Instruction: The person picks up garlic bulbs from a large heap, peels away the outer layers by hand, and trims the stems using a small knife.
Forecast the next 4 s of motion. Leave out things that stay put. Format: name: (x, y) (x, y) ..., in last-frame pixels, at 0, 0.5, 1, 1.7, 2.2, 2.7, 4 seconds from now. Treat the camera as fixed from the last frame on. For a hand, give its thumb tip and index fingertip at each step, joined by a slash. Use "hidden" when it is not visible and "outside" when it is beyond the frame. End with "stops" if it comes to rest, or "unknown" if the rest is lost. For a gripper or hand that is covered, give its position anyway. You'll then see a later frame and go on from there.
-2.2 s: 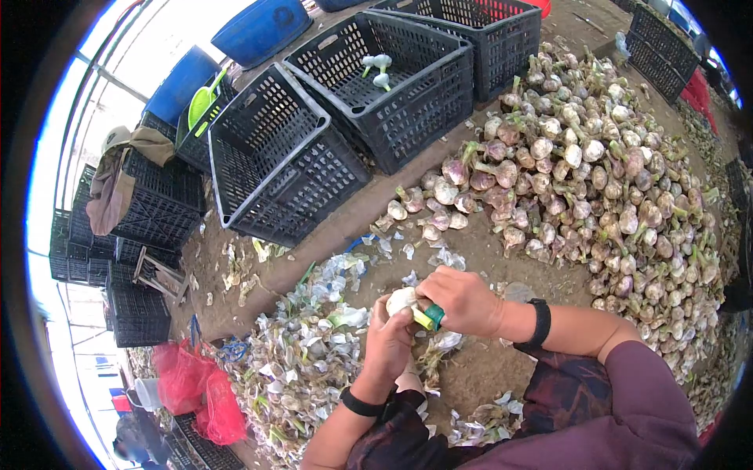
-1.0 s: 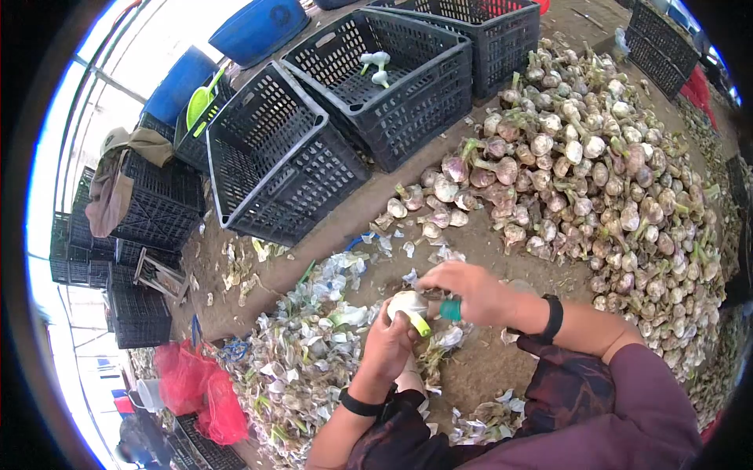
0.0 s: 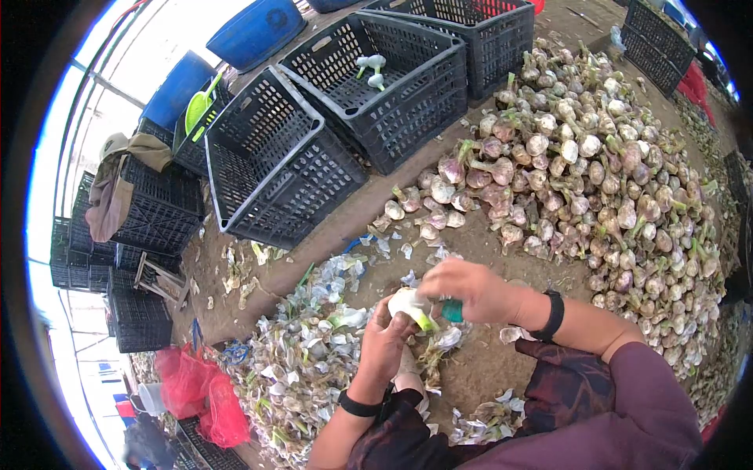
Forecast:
small knife: (433, 301) (432, 305) (428, 262) (425, 302) (438, 264) (431, 277) (430, 303)
white garlic bulb with green stem: (406, 304) (412, 317) (416, 310) (409, 305) (413, 303) (430, 310) (381, 305)
left hand: (404, 311)/(404, 294) (420, 327)/(415, 299) (420, 327)/(400, 291) (416, 321)/(406, 294) (415, 321)/(399, 289) (422, 325)/(415, 298) (410, 324)/(379, 282)
right hand: (438, 306)/(422, 291) (429, 308)/(423, 305) (443, 256)/(445, 255) (433, 302)/(422, 293) (444, 270)/(441, 263) (437, 280)/(433, 272) (444, 312)/(432, 300)

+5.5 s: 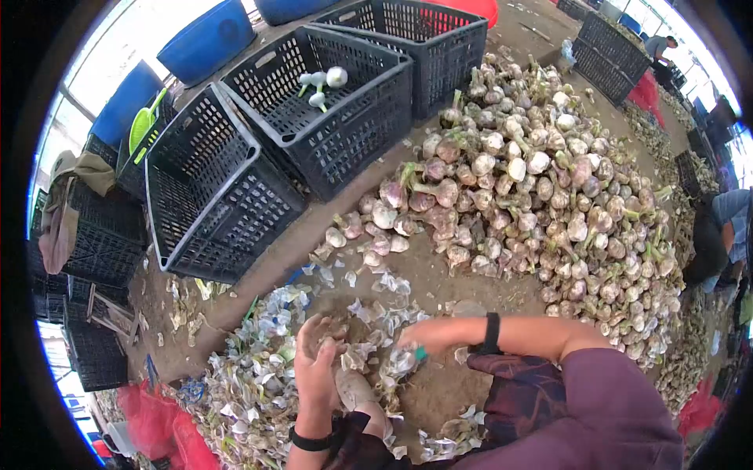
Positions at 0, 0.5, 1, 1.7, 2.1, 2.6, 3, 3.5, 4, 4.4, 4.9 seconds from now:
small knife: hidden hidden (378, 323) (378, 333) (377, 335) (379, 338) (394, 328) (387, 328) (382, 334) (376, 329) (375, 335)
white garlic bulb with green stem: (337, 78) (317, 83) stops
garlic bulb with brownish skin: (459, 257) (443, 268) (358, 342) (352, 353) (349, 354) (357, 360) (374, 369) (359, 351) (365, 352) (367, 355) (359, 352)
left hand: (332, 342)/(320, 317) (356, 340)/(347, 318) (369, 352)/(346, 317) (337, 347)/(350, 322) (366, 356)/(334, 326) (344, 353)/(349, 326) (367, 365)/(361, 324) (351, 352)/(342, 324) (360, 346)/(347, 325) (363, 354)/(357, 328) (340, 342)/(358, 328)
right hand: (419, 339)/(406, 337) (441, 272)/(435, 263) (369, 325)/(366, 321) (373, 332)/(366, 317) (371, 334)/(371, 325) (379, 336)/(374, 326) (394, 331)/(390, 329) (400, 338)/(382, 315) (399, 333)/(389, 327) (390, 322)/(385, 315) (380, 339)/(376, 327)

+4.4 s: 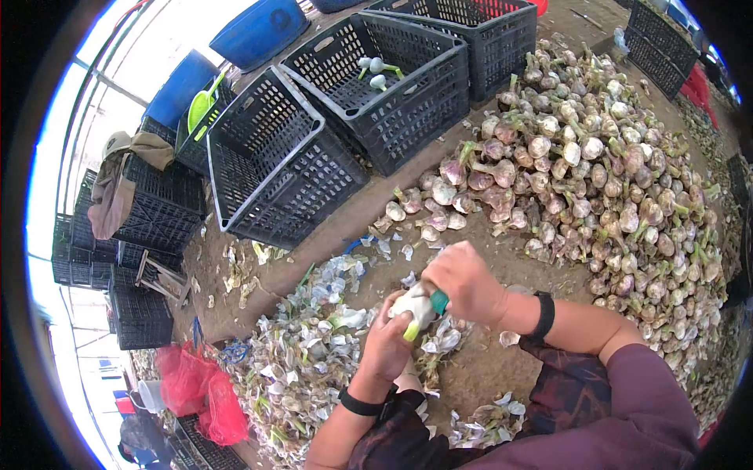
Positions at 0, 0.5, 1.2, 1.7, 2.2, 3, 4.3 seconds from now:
small knife: (425, 290) (424, 296) hidden hidden hidden (448, 287) (438, 289)
garlic bulb with brownish skin: (413, 309) (406, 305) (426, 324) (436, 302) outside hidden hidden
small garlic bulb with thin stem: (535, 249) (535, 249) (535, 249) hidden hidden (425, 296) (420, 293)
left hand: (409, 314)/(407, 292) (389, 301)/(408, 291) (437, 341)/(424, 305) (439, 332)/(418, 288) (440, 317)/(429, 286) (427, 312)/(417, 284) (427, 305)/(411, 280)
right hand: (439, 285)/(435, 278) (428, 301)/(425, 288) (462, 281)/(461, 277) (440, 309)/(425, 290) (513, 173)/(509, 171) (441, 292)/(439, 288) (431, 290)/(432, 280)

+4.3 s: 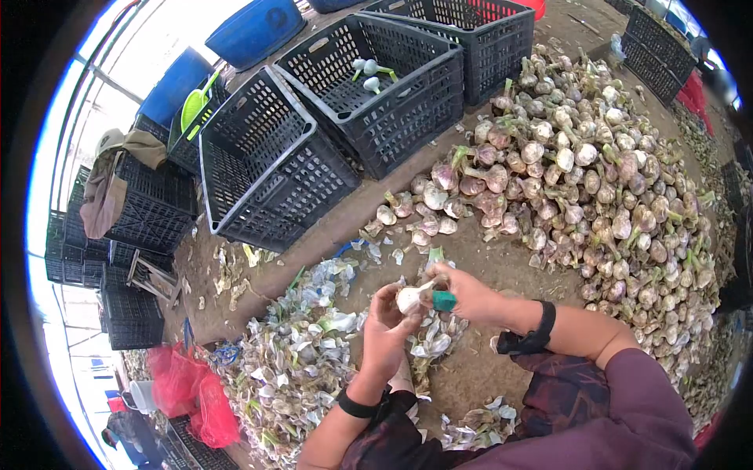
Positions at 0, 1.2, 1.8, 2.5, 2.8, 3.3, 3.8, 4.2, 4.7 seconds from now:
small knife: (428, 296) (463, 237) (418, 306) (421, 303) (423, 302) (415, 309) hidden hidden hidden
small garlic bulb with thin stem: (409, 300) (410, 316) (395, 312) (422, 335) (404, 316) (405, 319) (405, 316) (452, 243) (351, 52)
left hand: (417, 313)/(401, 287) (397, 326)/(408, 295) (393, 311)/(398, 297) (422, 336)/(422, 315) (396, 311)/(411, 305) (419, 334)/(417, 309) (423, 330)/(400, 298) (420, 329)/(408, 291) (401, 316)/(393, 289)
right hand: (421, 297)/(422, 287) (453, 249)/(453, 241) (430, 308)/(417, 299) (449, 276)/(444, 265) (429, 309)/(427, 296) (431, 307)/(426, 301) (428, 317)/(416, 293) (459, 235)/(445, 243) (446, 185)/(440, 171)

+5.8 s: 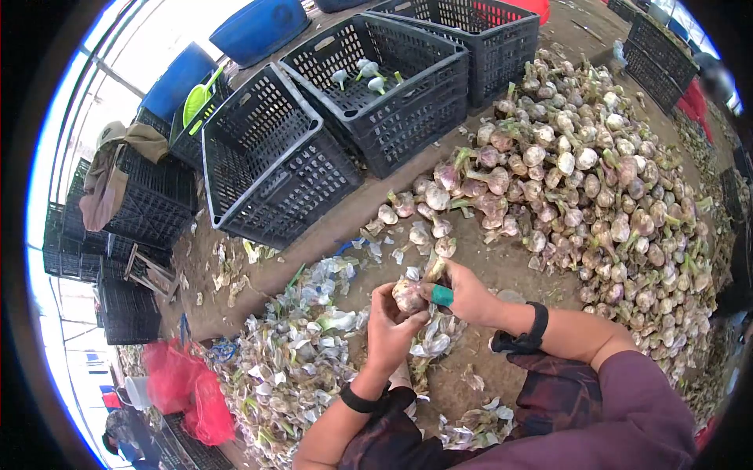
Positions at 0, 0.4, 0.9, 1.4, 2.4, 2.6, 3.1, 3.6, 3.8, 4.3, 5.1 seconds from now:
small knife: (425, 289) (431, 293) (425, 295) (425, 296) (415, 302) (415, 307) (413, 307) (411, 307) (412, 311) hidden hidden
garlic bulb with purple-streaked skin: (408, 295) (410, 301) (412, 304) (405, 309) (392, 304) (391, 305) (416, 322) (396, 315) (398, 315) (407, 322) (407, 323)
left hand: (425, 311)/(404, 285) (422, 314)/(407, 287) (422, 320)/(405, 291) (377, 293)/(419, 290) (387, 312)/(392, 288) (389, 311)/(390, 289) (408, 327)/(412, 306) (408, 318)/(403, 300) (414, 327)/(402, 301) (416, 341)/(407, 307) (415, 343)/(411, 305)
right hand: (421, 288)/(423, 281) (427, 292)/(427, 288) (422, 295)/(426, 287) (427, 295)/(427, 277) (429, 304)/(416, 297) (430, 308)/(419, 301) (452, 275)/(447, 264) (430, 311)/(417, 304) (430, 314)/(422, 308) (435, 292)/(432, 287) (448, 277)/(443, 268)

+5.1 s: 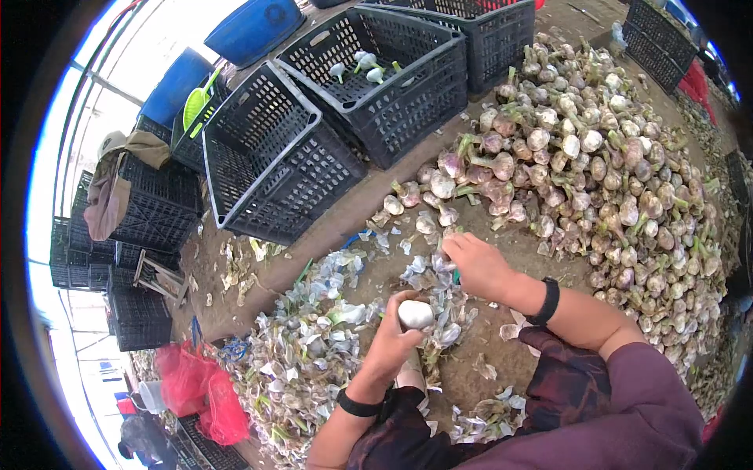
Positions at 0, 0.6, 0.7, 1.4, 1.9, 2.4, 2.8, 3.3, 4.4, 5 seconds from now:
small knife: hidden hidden hidden (431, 269) (427, 291) (441, 280) (429, 281) (430, 295) (416, 289) (437, 274)
garlic bulb with purple-streaked skin: (415, 314) (421, 214) (386, 111) (322, 75) hidden hidden hidden hidden hidden hidden
large garlic bulb with thick stem: hidden hidden hidden (412, 284) (407, 301) (416, 293) (413, 293) (403, 295) (390, 296) (430, 313)
left hand: (424, 334)/(419, 295) (417, 307)/(398, 278) (414, 304)/(400, 278) (416, 299)/(404, 268) (431, 326)/(392, 279) (398, 295)/(412, 275) (419, 309)/(395, 277) (392, 294)/(410, 276) (385, 296)/(395, 282) (434, 327)/(424, 298)
right hand: (456, 265)/(449, 256) (426, 220)/(415, 211) (432, 156)/(420, 145) (430, 269)/(427, 258) (421, 292)/(417, 288) (437, 282)/(435, 268) (424, 286)/(424, 284) (437, 291)/(424, 284) (429, 293)/(422, 284) (444, 274)/(444, 266)

